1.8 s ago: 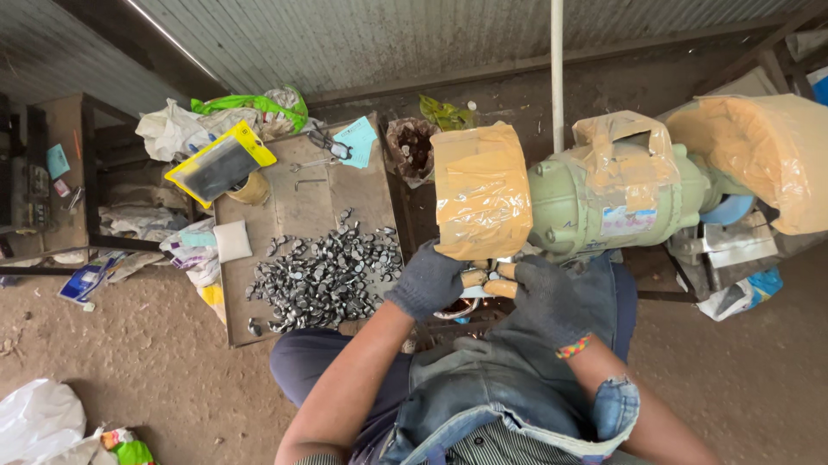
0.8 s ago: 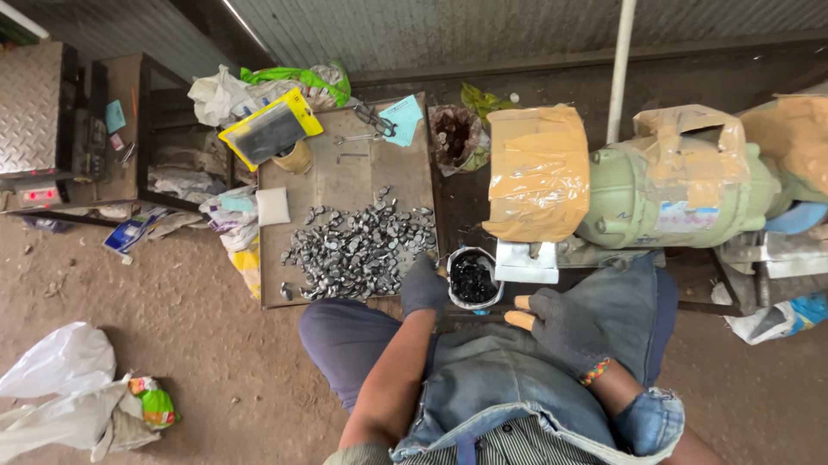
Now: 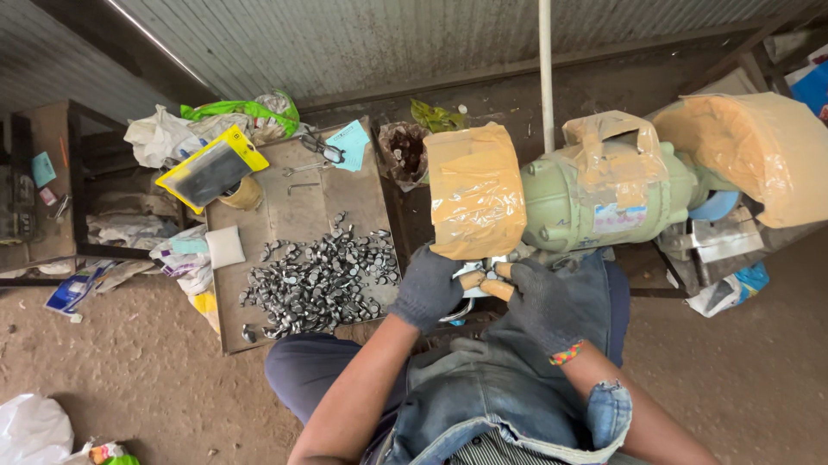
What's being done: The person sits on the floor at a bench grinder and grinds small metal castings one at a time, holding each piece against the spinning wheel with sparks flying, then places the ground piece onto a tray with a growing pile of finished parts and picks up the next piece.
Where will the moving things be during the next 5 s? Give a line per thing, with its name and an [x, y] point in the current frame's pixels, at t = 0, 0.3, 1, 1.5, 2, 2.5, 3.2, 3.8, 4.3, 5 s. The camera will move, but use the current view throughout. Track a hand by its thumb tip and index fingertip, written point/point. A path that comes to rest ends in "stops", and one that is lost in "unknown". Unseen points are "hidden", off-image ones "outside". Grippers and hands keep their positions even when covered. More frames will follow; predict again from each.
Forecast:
small metal casting: hidden hidden hidden hidden [440, 326] [489, 275] [483, 272] hidden hidden hidden
left hand: [479, 278]/[475, 255] [455, 277]/[467, 261] [384, 278]/[370, 257] [387, 271]/[370, 258] [433, 331]/[435, 313] [479, 280]/[474, 249] [470, 290]/[471, 274] [387, 292]/[384, 266] [470, 293]/[455, 270] [474, 287]/[470, 271]
right hand: [490, 289]/[500, 271] [490, 283]/[492, 267] [472, 332]/[483, 317] [468, 333]/[476, 316] [460, 356]/[451, 321] [494, 293]/[501, 272] [490, 291]/[492, 272] [476, 336]/[484, 320] [491, 332]/[490, 301] [490, 290]/[490, 272]

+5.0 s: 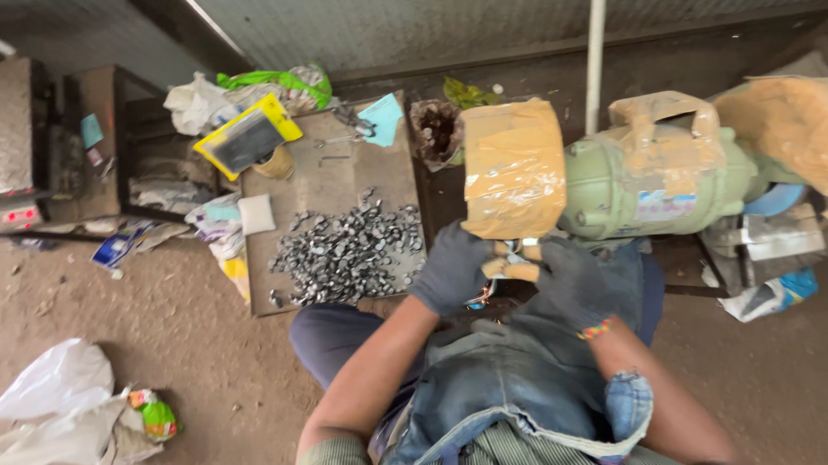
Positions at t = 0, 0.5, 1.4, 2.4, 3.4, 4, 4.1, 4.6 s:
left hand: [501, 269]/[499, 252] [421, 269]/[424, 254] [494, 254]/[503, 239] [428, 294]/[435, 267] [505, 262]/[498, 232] [499, 261]/[500, 243] [495, 260]/[500, 243] [412, 281]/[408, 254]
right hand: [518, 273]/[520, 255] [504, 316]/[514, 301] [512, 271]/[524, 253] [508, 317]/[516, 305] [520, 273]/[528, 252] [515, 266]/[520, 246] [513, 265]/[517, 248] [503, 316]/[516, 303]

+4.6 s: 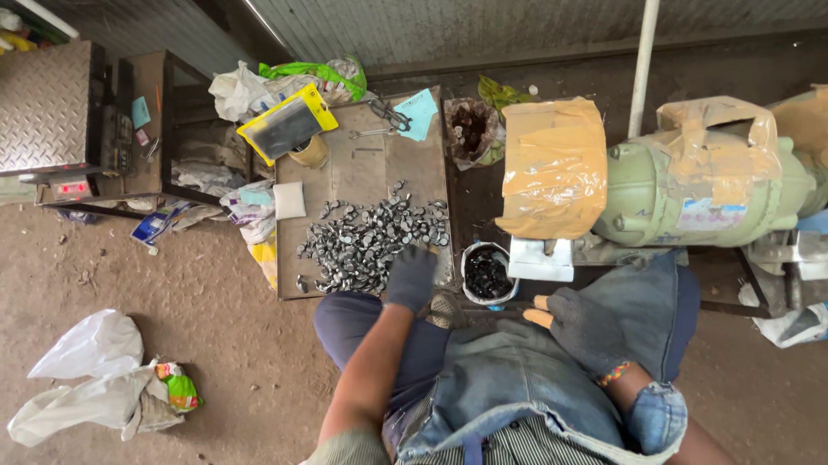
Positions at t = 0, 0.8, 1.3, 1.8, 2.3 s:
small metal casting: hidden hidden hidden [555, 277] [547, 257]
left hand: [438, 276]/[436, 249] [431, 270]/[436, 249] [430, 263]/[436, 251] [530, 270]/[523, 252] [532, 263]/[531, 245]
right hand: [529, 318]/[543, 306] [517, 321]/[523, 305] [518, 326]/[525, 308] [547, 294]/[557, 267] [546, 272]/[549, 250]

